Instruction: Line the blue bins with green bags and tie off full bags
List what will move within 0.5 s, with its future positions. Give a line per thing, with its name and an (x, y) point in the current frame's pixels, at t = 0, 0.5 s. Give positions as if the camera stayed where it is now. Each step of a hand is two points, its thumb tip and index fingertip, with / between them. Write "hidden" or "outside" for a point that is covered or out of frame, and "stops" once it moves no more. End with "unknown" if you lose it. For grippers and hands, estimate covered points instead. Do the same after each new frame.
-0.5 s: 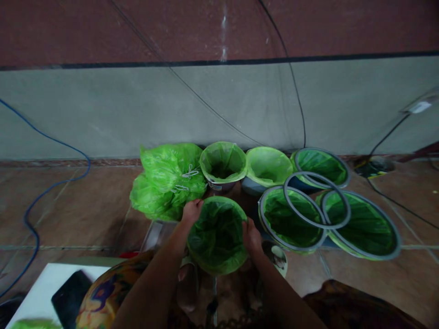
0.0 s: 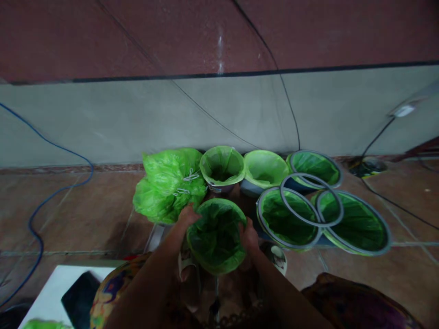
right hand: (242, 225)/(246, 218) (301, 214)/(302, 216)

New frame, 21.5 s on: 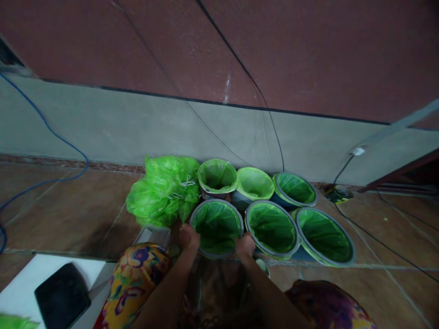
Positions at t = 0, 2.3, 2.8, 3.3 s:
blue bin with green liner and gray rim: (272, 230) (275, 224) (277, 225) (280, 224)
left hand: (192, 234)/(189, 229) (253, 218)/(259, 227) (253, 221)/(254, 229) (292, 223)/(290, 220)

